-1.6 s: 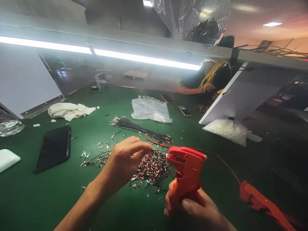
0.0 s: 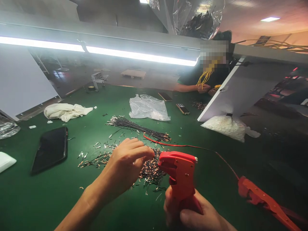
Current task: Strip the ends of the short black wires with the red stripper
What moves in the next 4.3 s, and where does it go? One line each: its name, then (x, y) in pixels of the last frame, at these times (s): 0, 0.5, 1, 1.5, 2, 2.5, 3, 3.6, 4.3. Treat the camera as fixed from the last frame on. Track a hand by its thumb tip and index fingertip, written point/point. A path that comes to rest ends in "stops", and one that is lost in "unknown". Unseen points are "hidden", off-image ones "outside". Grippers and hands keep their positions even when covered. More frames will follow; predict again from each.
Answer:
red wire stripper: (181, 179) (180, 180) (180, 180) (181, 181) (177, 168) (181, 173) (177, 178) (182, 178) (181, 176)
short black wire: (153, 157) (150, 155) (153, 161) (152, 160) (148, 158) (146, 157) (145, 159) (144, 149) (147, 154)
left hand: (147, 152)/(153, 160) (146, 151)/(149, 161) (148, 156)/(152, 166) (147, 157)/(151, 163) (145, 159)/(149, 164) (144, 157)/(144, 163) (138, 156)/(139, 168) (144, 150)/(144, 156) (148, 153)/(147, 161)
right hand: (183, 221)/(173, 217) (182, 220)/(171, 213) (179, 215)/(172, 212) (177, 215)/(176, 222) (171, 193)/(178, 203) (181, 205)/(172, 205) (178, 213)/(172, 215) (184, 214)/(174, 213) (179, 208)/(174, 211)

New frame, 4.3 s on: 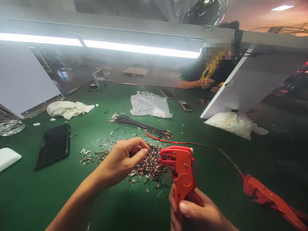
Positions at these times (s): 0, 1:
short black wire: (147, 151) (150, 157)
left hand: (148, 150)/(147, 157) (151, 158)/(150, 167)
right hand: (180, 205)/(174, 208) (182, 218)/(178, 219)

